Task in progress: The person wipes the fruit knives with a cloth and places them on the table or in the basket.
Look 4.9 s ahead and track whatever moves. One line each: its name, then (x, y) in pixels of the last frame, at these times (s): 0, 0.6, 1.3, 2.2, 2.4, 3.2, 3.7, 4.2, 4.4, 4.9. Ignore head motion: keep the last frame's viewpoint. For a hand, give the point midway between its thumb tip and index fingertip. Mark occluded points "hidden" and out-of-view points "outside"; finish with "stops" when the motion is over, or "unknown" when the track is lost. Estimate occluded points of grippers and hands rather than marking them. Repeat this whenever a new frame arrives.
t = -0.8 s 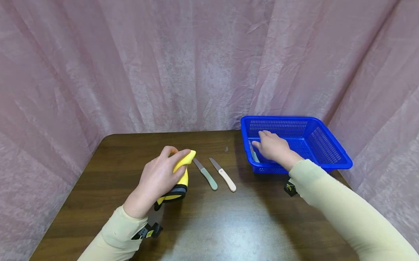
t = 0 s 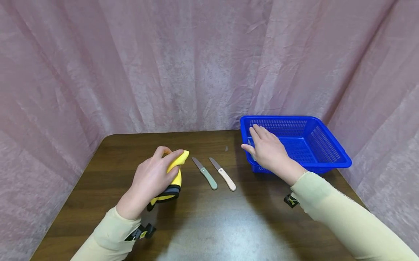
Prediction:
right hand: (245, 137) (232, 147) (216, 162) (204, 174) (205, 175) (206, 177) (205, 178) (207, 177) (208, 177) (213, 177)

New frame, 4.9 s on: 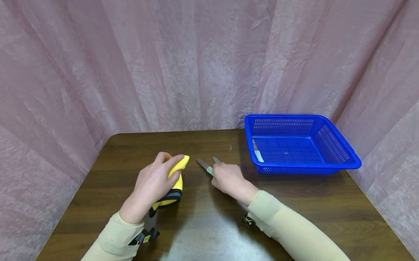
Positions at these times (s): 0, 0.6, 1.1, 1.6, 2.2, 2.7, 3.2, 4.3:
yellow cloth with dark edge: (175, 182) (178, 178) (188, 172) (196, 167) (203, 165) (204, 168) (203, 169) (197, 167)
green-handled fruit knife: (211, 171) (218, 164) (224, 158) (225, 156) (226, 155) (226, 158) (225, 158) (224, 155)
left hand: (180, 163) (182, 158) (191, 152) (201, 152) (207, 152) (209, 155) (209, 157) (203, 153)
right hand: (216, 177) (222, 172) (226, 165) (228, 163) (230, 163) (229, 166) (227, 164) (228, 159)

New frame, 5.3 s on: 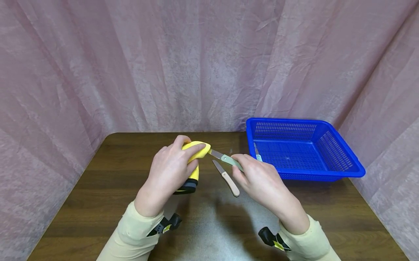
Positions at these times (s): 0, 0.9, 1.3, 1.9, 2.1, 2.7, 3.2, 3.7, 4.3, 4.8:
yellow cloth with dark edge: (192, 168) (187, 166) (186, 165) (196, 169) (201, 171) (203, 174) (202, 173) (200, 172) (197, 170) (193, 168)
left hand: (197, 152) (191, 149) (190, 148) (201, 155) (206, 158) (209, 161) (208, 160) (206, 158) (202, 156) (198, 153)

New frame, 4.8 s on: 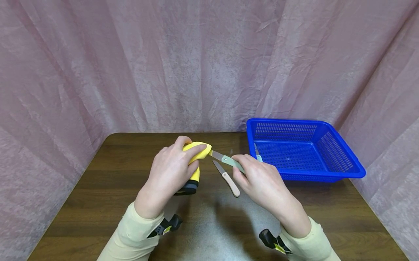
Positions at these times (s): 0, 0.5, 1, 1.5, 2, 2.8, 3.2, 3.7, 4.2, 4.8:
yellow cloth with dark edge: (193, 168) (190, 167) (187, 166) (189, 165) (190, 166) (190, 166) (191, 166) (193, 167) (197, 169) (204, 174)
left hand: (198, 153) (195, 151) (190, 149) (194, 149) (194, 150) (194, 150) (196, 150) (197, 152) (202, 155) (210, 160)

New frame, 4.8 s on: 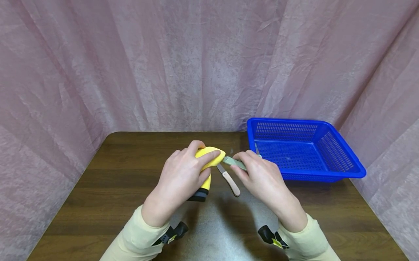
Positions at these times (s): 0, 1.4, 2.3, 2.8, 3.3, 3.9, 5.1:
yellow cloth with dark edge: (205, 173) (203, 173) (198, 170) (195, 169) (192, 167) (188, 165) (206, 174)
left hand: (210, 159) (209, 159) (203, 156) (200, 154) (197, 152) (193, 148) (213, 160)

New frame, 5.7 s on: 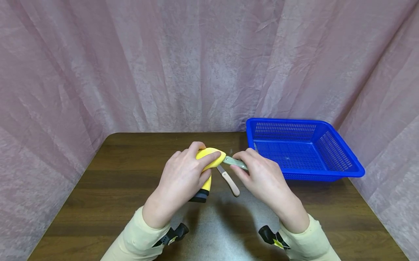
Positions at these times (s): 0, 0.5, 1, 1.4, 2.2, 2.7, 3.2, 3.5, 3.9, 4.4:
yellow cloth with dark edge: (206, 174) (204, 173) (202, 172) (200, 172) (195, 170) (192, 168) (189, 167) (187, 167) (187, 165) (188, 163)
green-handled fruit knife: (230, 160) (229, 160) (228, 159) (229, 159) (229, 159) (229, 159) (229, 158) (230, 158) (232, 156) (239, 152)
left hand: (212, 160) (210, 160) (208, 159) (205, 158) (201, 156) (197, 153) (194, 151) (191, 150) stops
right hand: (230, 163) (230, 163) (230, 163) (231, 163) (231, 162) (231, 162) (231, 161) (232, 160) (234, 159) (241, 155)

